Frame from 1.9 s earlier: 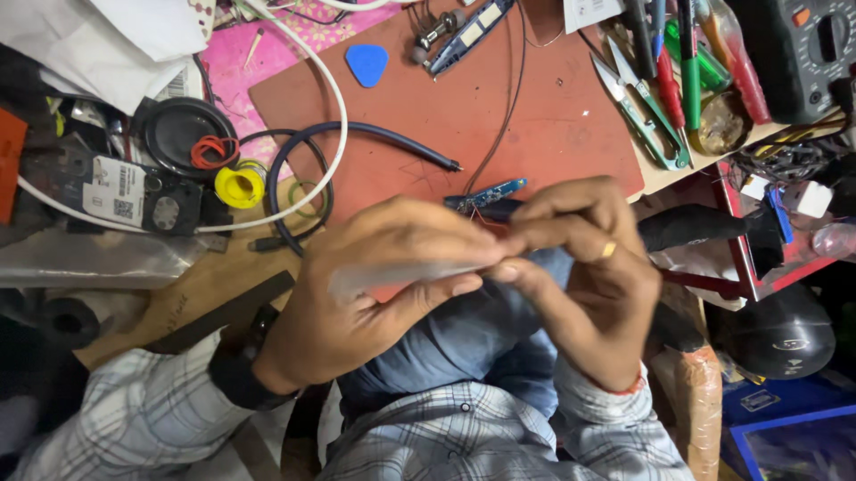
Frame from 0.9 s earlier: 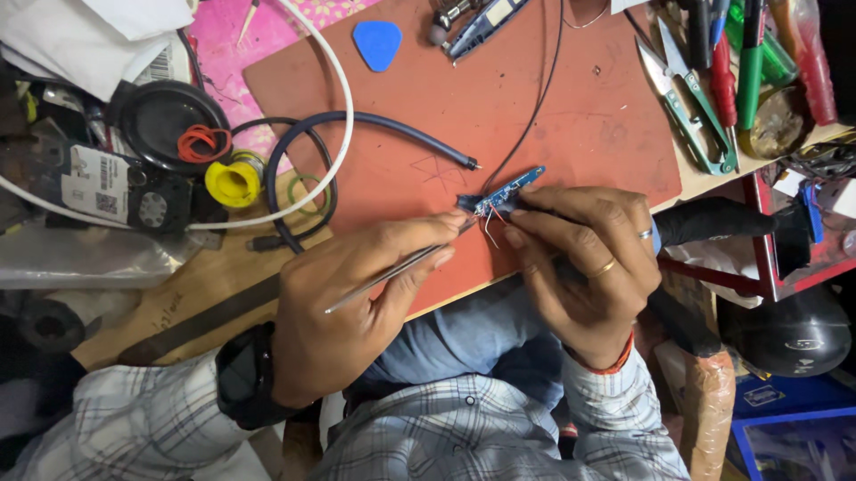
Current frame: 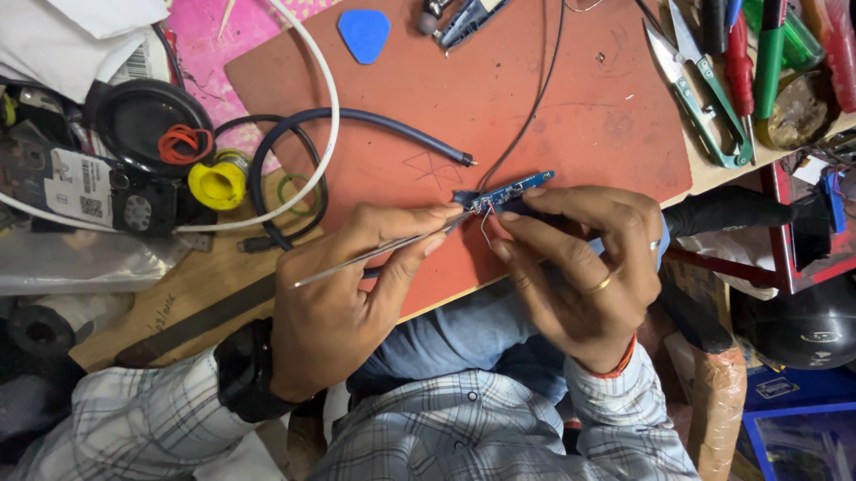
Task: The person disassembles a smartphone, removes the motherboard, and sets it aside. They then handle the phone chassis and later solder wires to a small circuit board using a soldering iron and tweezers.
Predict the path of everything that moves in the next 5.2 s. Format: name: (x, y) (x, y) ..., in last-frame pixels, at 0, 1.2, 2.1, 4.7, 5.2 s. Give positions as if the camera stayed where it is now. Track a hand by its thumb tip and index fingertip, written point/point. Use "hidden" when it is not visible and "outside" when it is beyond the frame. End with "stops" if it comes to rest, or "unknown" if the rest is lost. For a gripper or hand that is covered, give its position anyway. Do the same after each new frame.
metal tweezers: (381, 250) (373, 239) (390, 246) (413, 252) (409, 243)
small blue circuit board with neckband casing: (511, 192) (526, 198) (528, 198) (533, 204) (533, 204)
left hand: (432, 237)/(433, 208) (430, 234)/(431, 215) (449, 237)/(446, 220) (471, 242)/(463, 215) (466, 235)/(457, 218)
right hand: (498, 237)/(513, 220) (600, 219)/(584, 210) (543, 294)/(547, 245) unknown

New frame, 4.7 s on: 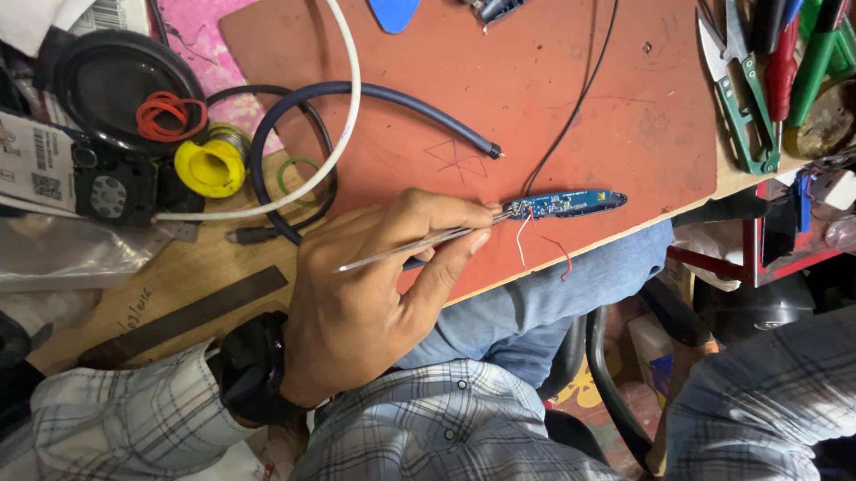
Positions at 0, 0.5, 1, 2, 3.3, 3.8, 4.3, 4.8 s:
metal tweezers: (417, 244) (413, 236) (355, 225) (419, 223) (431, 255) (425, 246) (422, 245) (424, 239)
soldering iron with orange and yellow handle: hidden hidden hidden outside outside (850, 247) (672, 258) (659, 237)
small blue circuit board with neckband casing: (562, 204) (560, 204) (528, 198) (561, 200) (548, 200) (544, 200) stops
left hand: (479, 236)/(473, 208) (475, 229)/(467, 211) (424, 222)/(425, 198) (477, 220)/(472, 203) (487, 250)/(472, 229) (477, 246)/(469, 228) (485, 243)/(473, 225) (488, 239)/(473, 217)

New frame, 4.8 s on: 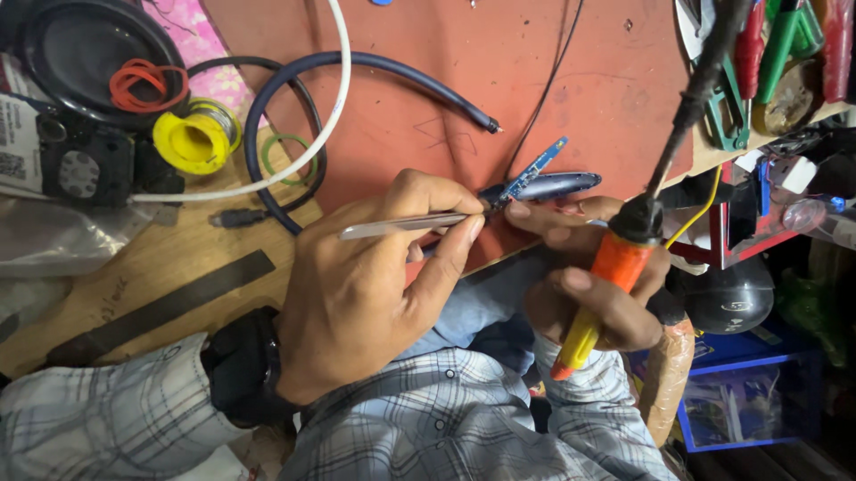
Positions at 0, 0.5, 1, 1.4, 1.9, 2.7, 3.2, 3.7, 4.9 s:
metal tweezers: (412, 223) (411, 222) (420, 219) (429, 222) (438, 222) (460, 223) stops
soldering iron with orange and yellow handle: (639, 216) (671, 244) (709, 297) (714, 297) (777, 336) (772, 341) (767, 337) (753, 347) (781, 353)
small blue circuit board with neckband casing: (531, 175) (535, 178) (539, 183) (543, 184) (548, 187) (554, 185) stops
left hand: (476, 222)/(461, 200) (479, 223)/(463, 205) (482, 222)/(467, 204) (487, 217)/(472, 203) (493, 218)/(472, 206) (507, 219)/(486, 207) stops
right hand: (529, 276)/(572, 272) (539, 288)/(592, 284) (584, 333)/(644, 334) (597, 362)/(683, 358) (771, 392)/(825, 361) (802, 394)/outside (803, 397)/outside (710, 383)/(696, 402) (765, 339)/(712, 352)

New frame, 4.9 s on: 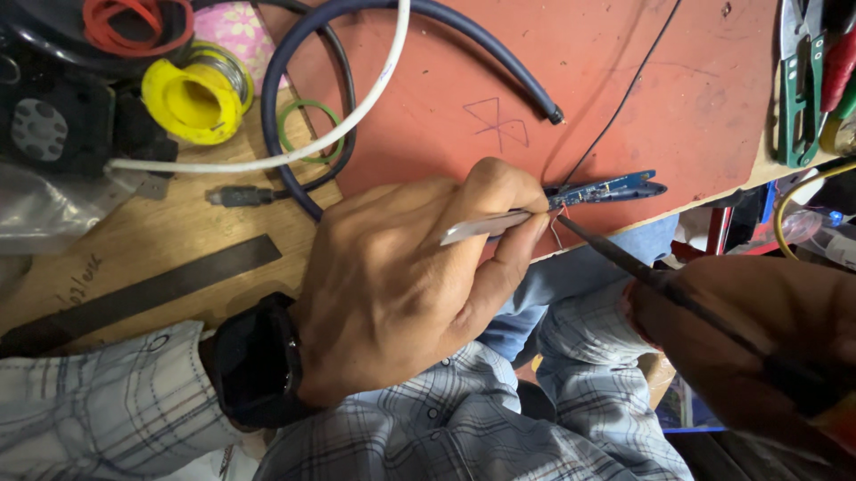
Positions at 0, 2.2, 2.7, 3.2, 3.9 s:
metal tweezers: (492, 224) (407, 147) (391, 146) (377, 198) (657, 27)
small blue circuit board with neckband casing: (605, 188) (535, 153) (540, 149) (557, 162) (557, 162)
left hand: (540, 220)/(522, 210) (462, 165)/(453, 152) (453, 164)/(442, 141) (458, 198)/(466, 167) (465, 212)/(470, 188)

